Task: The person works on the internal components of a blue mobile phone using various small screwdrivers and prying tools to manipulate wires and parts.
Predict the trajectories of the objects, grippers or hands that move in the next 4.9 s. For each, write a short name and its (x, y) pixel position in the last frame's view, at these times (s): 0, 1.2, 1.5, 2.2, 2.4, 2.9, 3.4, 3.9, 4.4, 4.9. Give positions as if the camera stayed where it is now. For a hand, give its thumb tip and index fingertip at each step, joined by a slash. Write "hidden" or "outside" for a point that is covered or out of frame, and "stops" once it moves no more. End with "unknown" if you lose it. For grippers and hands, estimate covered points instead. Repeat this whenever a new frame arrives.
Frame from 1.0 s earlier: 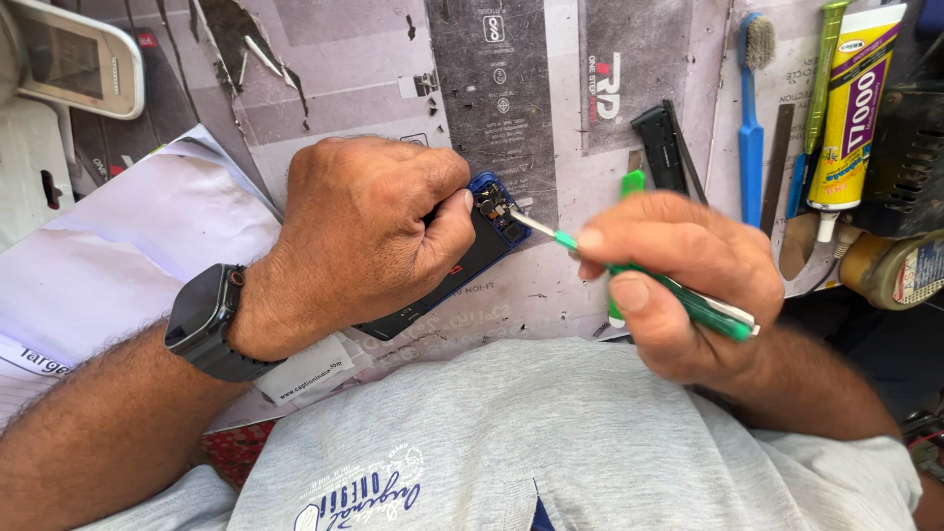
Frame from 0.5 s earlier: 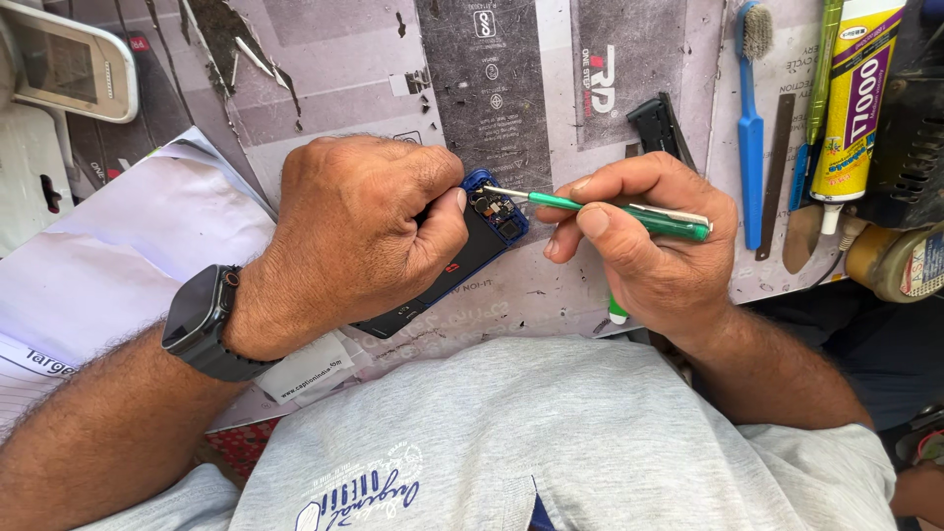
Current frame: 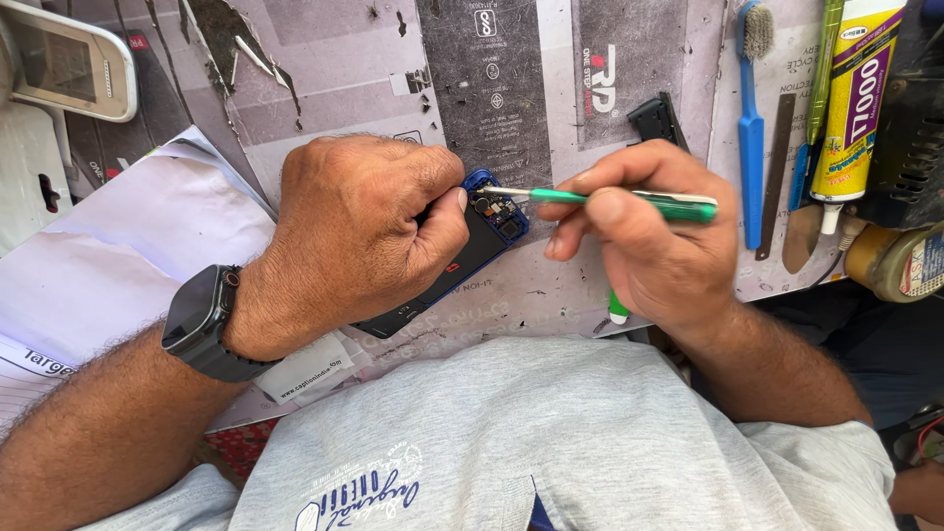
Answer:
blue mobile phone with open back: (438, 254) (425, 253) (421, 262) (423, 258) (436, 251) (435, 247) (446, 246) (443, 246) (466, 233) (464, 242)
green-handled screwdriver: (605, 201) (522, 239) (511, 234) (510, 236) (518, 238) (542, 237) (546, 255) (563, 281) (638, 261) (613, 259)
left hand: (453, 194)/(441, 204) (404, 228)/(446, 198) (383, 241)/(452, 195) (421, 297)/(442, 189) (415, 268)/(441, 174) (413, 250)/(428, 205) (448, 277)/(441, 206) (467, 233)/(451, 221) (455, 280)/(457, 175) (458, 290)/(456, 212)
right hand: (620, 197)/(593, 191) (481, 191)/(492, 178) (474, 185)/(485, 181) (485, 191)/(490, 186) (491, 192)/(495, 186) (522, 198)/(522, 193) (520, 219)/(522, 208) (525, 249)/(525, 220) (602, 267)/(607, 232) (575, 272)/(581, 232)

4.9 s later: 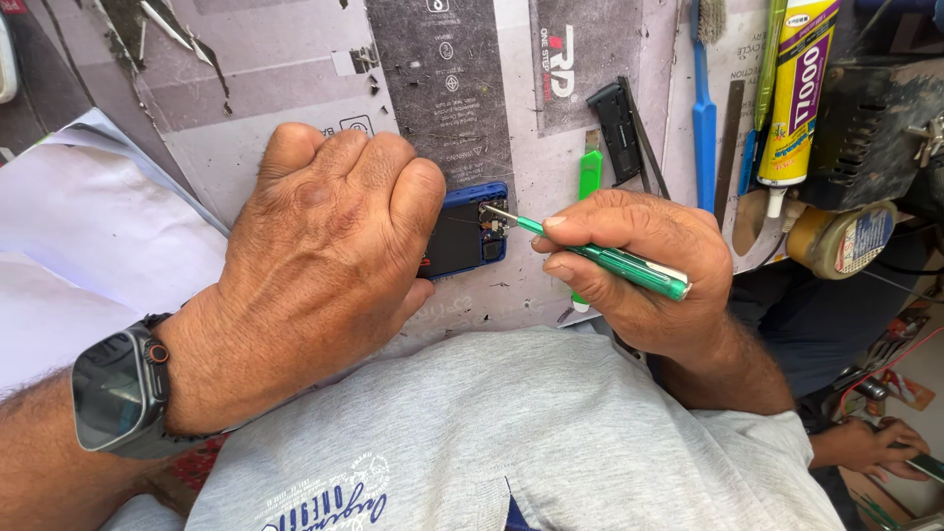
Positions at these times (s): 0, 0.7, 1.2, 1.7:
green-handled screwdriver: (590, 251) (600, 288) (600, 289) (597, 300)
left hand: (427, 287)/(422, 204) (447, 274)/(442, 203) (438, 277)/(445, 188) (431, 283)/(447, 198)
right hand: (550, 266)/(556, 224) (568, 281)/(574, 257) (564, 286)/(572, 258) (561, 302)/(568, 272)

